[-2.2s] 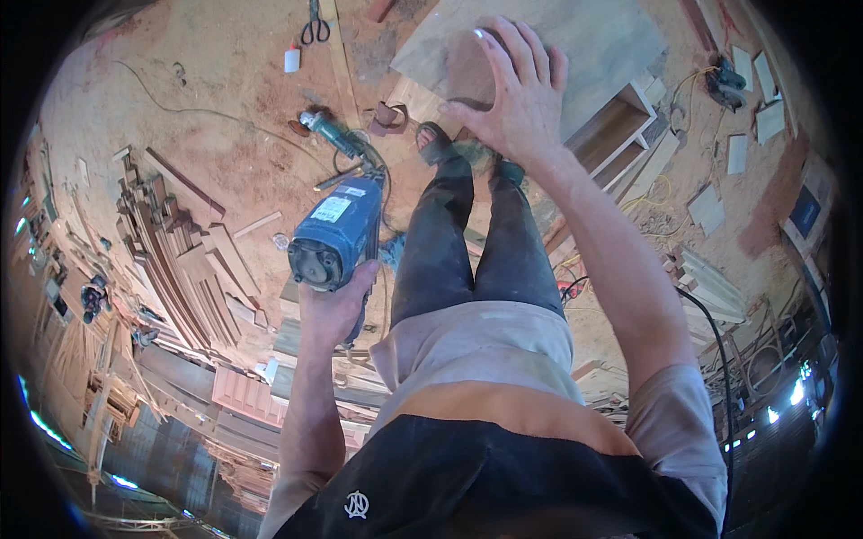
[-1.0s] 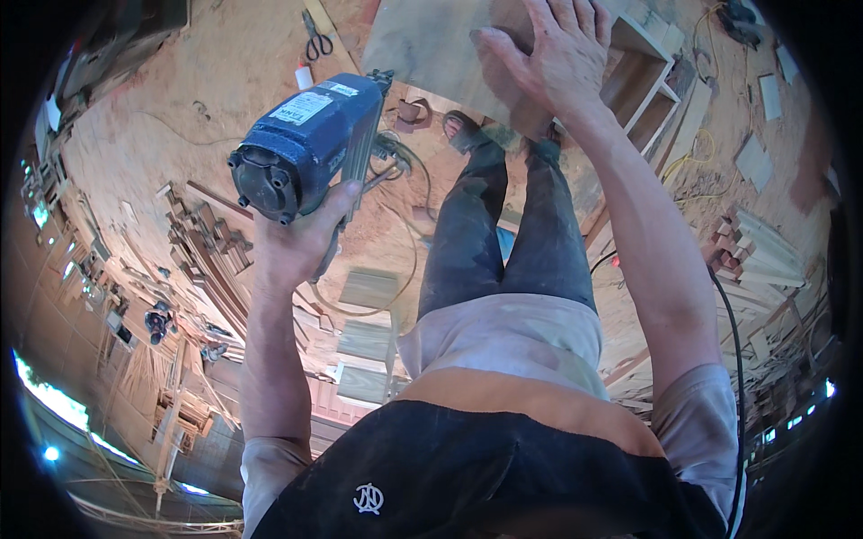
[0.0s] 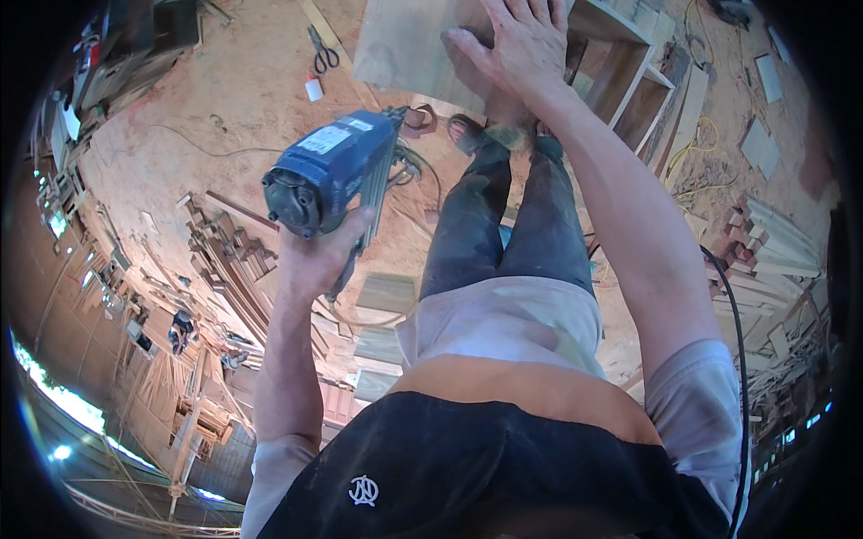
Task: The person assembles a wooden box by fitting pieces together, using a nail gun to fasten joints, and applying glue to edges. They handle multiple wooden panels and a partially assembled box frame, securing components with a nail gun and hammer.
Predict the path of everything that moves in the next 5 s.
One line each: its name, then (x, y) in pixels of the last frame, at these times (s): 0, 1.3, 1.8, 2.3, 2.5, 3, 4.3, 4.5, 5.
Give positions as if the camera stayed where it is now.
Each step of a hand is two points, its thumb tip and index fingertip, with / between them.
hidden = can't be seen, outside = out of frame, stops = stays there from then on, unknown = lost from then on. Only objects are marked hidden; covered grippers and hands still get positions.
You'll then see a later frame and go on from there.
blue pneumatic nail gun: (334, 168) (396, 170) (406, 161) (406, 187) (426, 182) (437, 165) (441, 95) (443, 95) (465, 88)
left hand: (363, 212)/(345, 183) (428, 217)/(409, 198) (436, 206)/(417, 182) (447, 236)/(422, 218) (461, 230)/(438, 209) (468, 219)/(446, 199) (442, 157)/(433, 137) (440, 159)/(435, 134) (444, 138)/(439, 108)
right hand: (461, 36)/outside (489, 20)/outside (490, 18)/outside (513, 149)/(517, 119) (501, 151)/(508, 116) (492, 165)/(506, 123) (485, 112)/(505, 90) (484, 112)/(504, 91) (493, 112)/(513, 91)

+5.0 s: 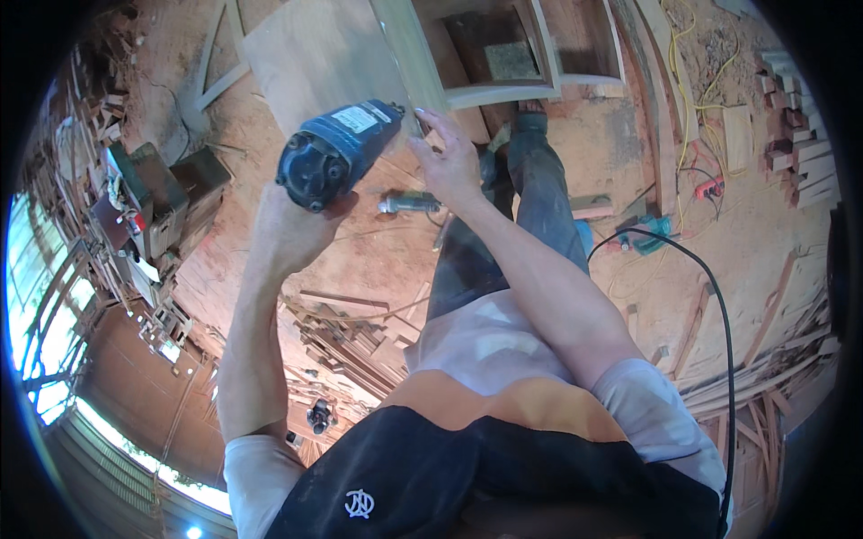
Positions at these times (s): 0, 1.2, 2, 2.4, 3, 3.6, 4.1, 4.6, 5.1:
blue pneumatic nail gun: (340, 151) (308, 91) (281, 42) (276, 34) (316, 222) (474, 310) (453, 251) (467, 250) (467, 250)
claw hammer with yellow and black handle: hidden hidden hidden hidden hidden (421, 230) (421, 230) (421, 230) (455, 233)
left hand: (345, 196)/(334, 176) (336, 146)/(319, 124) (270, 91)/(264, 60) (249, 80)/(255, 47) (345, 260)/(329, 249) (506, 313)/(489, 308) (476, 250)/(458, 252) (463, 224)/(456, 219) (457, 237)/(457, 231)
right hand: (409, 140)/(419, 111) (403, 114)/(406, 84) (388, 68)/(393, 52) (389, 68)/(393, 52) (372, 18)/(389, 4) (372, 50)/(335, 18) (340, 105)/(305, 71) (358, 119)/(311, 86) (361, 113)/(317, 95)

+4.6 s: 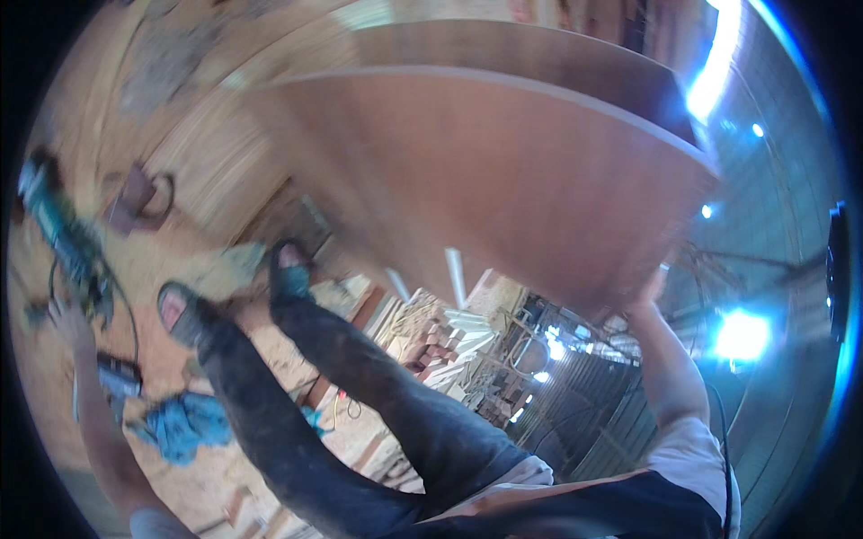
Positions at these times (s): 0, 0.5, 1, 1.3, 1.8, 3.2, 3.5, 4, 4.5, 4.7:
claw hammer with yellow and black handle: (49, 311) (174, 401) (670, 157) (608, 182) (720, 275) (563, 349) (541, 378) (517, 345) (504, 325) (544, 380)
left hand: (76, 314)/(70, 295) (193, 419)/(179, 397) (750, 388)/(774, 371) (739, 339)/(757, 340) (737, 349)/(742, 357) (658, 388)/(666, 391) (629, 384)/(633, 376) (582, 395)/(583, 395) (593, 389)/(593, 389) (622, 367)/(619, 356)
right hand: (656, 255)/(676, 184) (624, 217)/(657, 161) (639, 173)/(663, 129) (643, 179)/(666, 130) (633, 169)/(659, 121) (646, 182)/(665, 133) (646, 180)/(667, 132) (648, 177)/(668, 133) (656, 162)/(667, 130) (655, 167)/(665, 133)

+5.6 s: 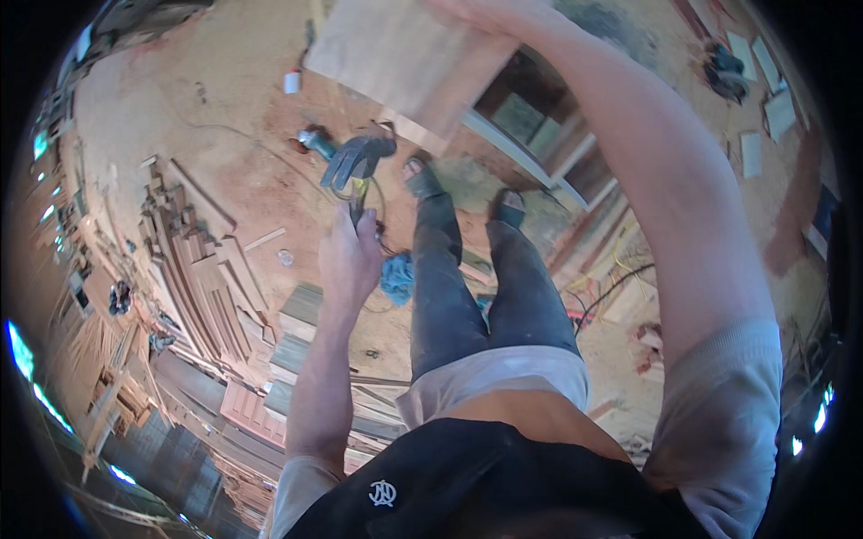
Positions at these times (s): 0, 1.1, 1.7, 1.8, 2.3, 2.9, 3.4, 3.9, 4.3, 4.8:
claw hammer with yellow and black handle: (357, 186) (324, 123) outside outside outside outside outside outside (407, 0) (376, 73)
left hand: (366, 202)/(355, 198) (302, 138)/(298, 130) outside outside outside outside outside outside (470, 5)/outside (386, 116)/(372, 97)
right hand: outside outside (509, 25)/(531, 22) (513, 24)/(534, 20) (511, 28)/(536, 22) (516, 26)/(542, 20) (513, 24)/(541, 17) (498, 18)/(522, 14) (491, 108)/(513, 99) (549, 224)/(556, 215)

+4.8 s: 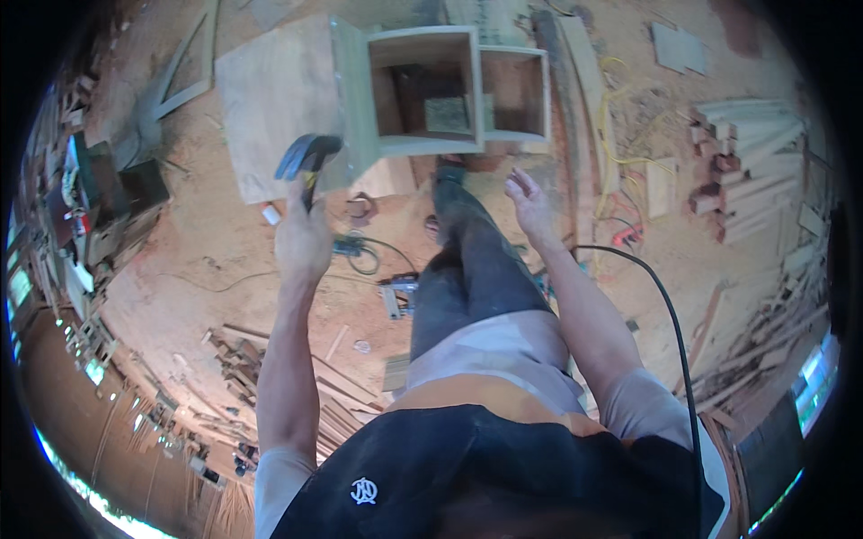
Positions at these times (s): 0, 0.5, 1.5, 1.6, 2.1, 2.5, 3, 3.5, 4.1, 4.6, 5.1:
claw hammer with yellow and black handle: (309, 175) (428, 303) (391, 217) stops
blue cloth rag: (464, 296) (464, 296) (464, 296) (467, 296) (402, 337) (336, 298) (331, 212) (433, 228) (440, 86) (349, 120) (425, 29)
left hand: (320, 207)/(306, 200) (431, 304)/(427, 298) (482, 275)/(472, 281) (491, 278)/(479, 285) (414, 342)/(405, 331) (334, 261)/(325, 261) (334, 187)/(336, 181) (460, 172)/(435, 165) (273, 110)/(253, 108) (268, 79)/(241, 70) (270, 74)/(241, 66)
right hand: (510, 183)/(515, 170) (534, 164)/(541, 150) (469, 220)/(458, 192) (466, 227)/(456, 200) (435, 314)/(432, 303) (351, 229)/(334, 211) (297, 121)/(270, 107) (298, 136)/(273, 120) (466, 79)/(466, 57) (353, 115)/(362, 86) (376, 8)/(390, 1)

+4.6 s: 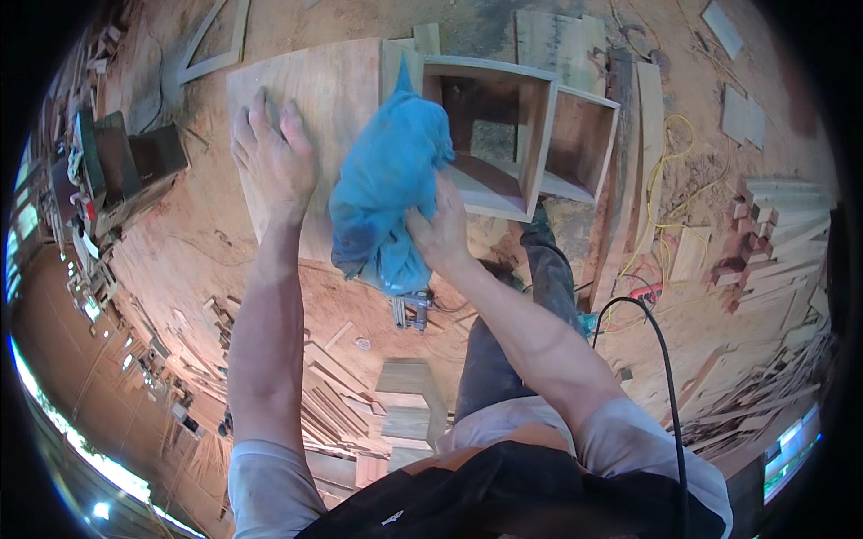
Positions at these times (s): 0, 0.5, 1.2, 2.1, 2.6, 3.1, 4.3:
blue cloth rag: (391, 189) (507, 67) (398, 145) (505, 114) (306, 73) (557, 79) (391, 294)
left hand: (293, 107)/(259, 89) (295, 104)/(258, 85) (292, 102)/(255, 84) (284, 109)/(258, 88) (301, 122)/(263, 94) (307, 125)/(267, 98) (385, 305)/(363, 291)
right hand: (397, 182)/(412, 139) (445, 28)/(463, 18) (416, 210)/(440, 182) (551, 90)/(550, 74) (279, 55)/(288, 42) (552, 64)/(564, 57) (464, 296)/(477, 248)

